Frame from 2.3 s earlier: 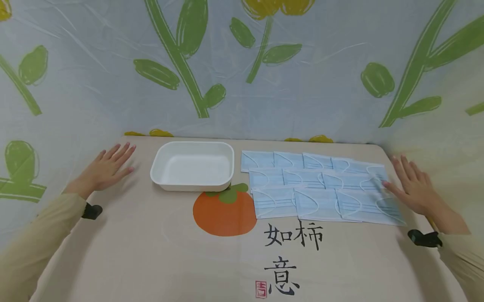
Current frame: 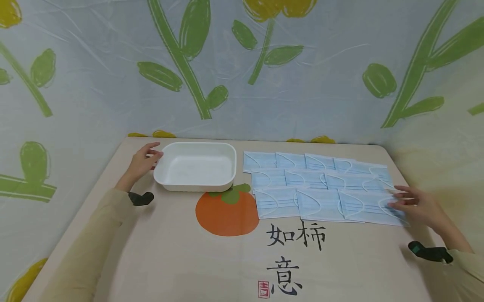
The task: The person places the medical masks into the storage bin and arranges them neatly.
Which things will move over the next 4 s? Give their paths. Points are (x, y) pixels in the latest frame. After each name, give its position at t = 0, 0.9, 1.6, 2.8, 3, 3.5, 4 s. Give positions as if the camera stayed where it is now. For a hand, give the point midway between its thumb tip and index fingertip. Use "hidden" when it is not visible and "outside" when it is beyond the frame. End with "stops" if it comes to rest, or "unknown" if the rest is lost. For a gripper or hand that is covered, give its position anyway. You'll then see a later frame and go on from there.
light blue medical mask: (371, 208) (371, 207) (370, 204) (366, 195) (363, 193) (352, 185) (335, 179)
right hand: (399, 197) (400, 200) (406, 197) (405, 183) (401, 180) (388, 172) (372, 166)

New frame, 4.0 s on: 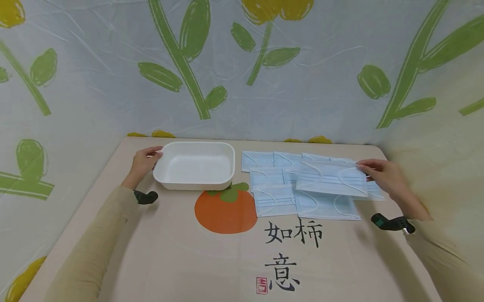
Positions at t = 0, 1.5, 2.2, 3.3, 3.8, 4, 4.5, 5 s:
light blue medical mask: (331, 177) (292, 165) (273, 162) (246, 155) (228, 159) (222, 158) (209, 157) (202, 158)
right hand: (367, 165) (327, 152) (306, 149) (279, 142) (261, 145) (255, 145) (241, 143) (232, 144)

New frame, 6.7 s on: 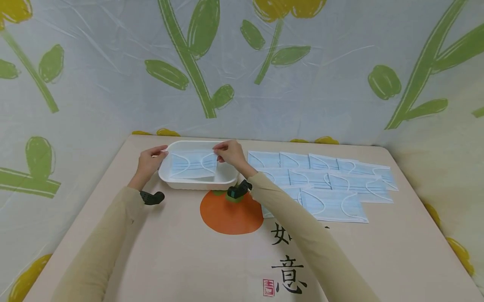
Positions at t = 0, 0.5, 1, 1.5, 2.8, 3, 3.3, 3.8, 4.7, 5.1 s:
right hand: (221, 150) (221, 152) (223, 153) (225, 155) (238, 149) (242, 149) (250, 149) (272, 151) (310, 159) (320, 166)

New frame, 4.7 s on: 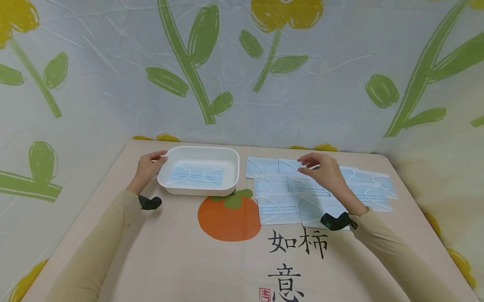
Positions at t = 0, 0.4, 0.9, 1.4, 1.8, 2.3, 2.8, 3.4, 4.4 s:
right hand: (308, 166) (318, 173) (327, 176) (341, 180) (351, 184) (358, 190) (357, 195) (358, 201) (361, 205)

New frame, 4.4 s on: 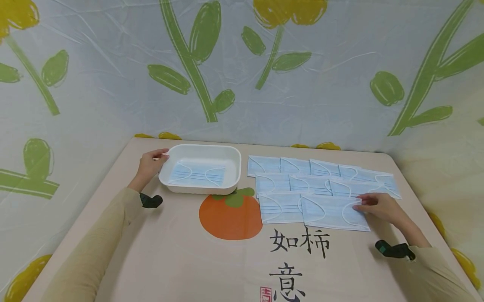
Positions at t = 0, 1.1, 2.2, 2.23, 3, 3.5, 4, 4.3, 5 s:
light blue medical mask: (335, 212) (335, 211) (334, 205) (334, 205) (321, 196) (307, 191) (298, 187) (292, 185) (276, 177)
right hand: (364, 205) (367, 201) (370, 195) (370, 194) (356, 187) (343, 180) (333, 174) (326, 172) (310, 165)

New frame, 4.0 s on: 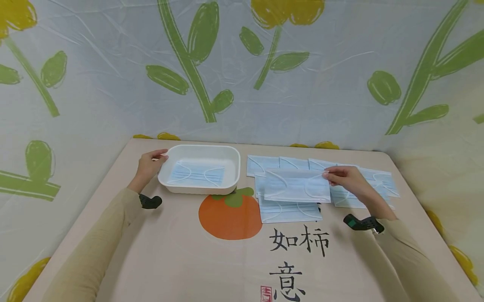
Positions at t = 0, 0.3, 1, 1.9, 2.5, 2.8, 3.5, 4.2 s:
light blue medical mask: (297, 186) (291, 184) (275, 177) (254, 174) (243, 170) (235, 169) (220, 167) (208, 165)
right hand: (332, 174) (325, 172) (309, 165) (289, 159) (276, 155) (270, 154) (255, 155) (241, 154)

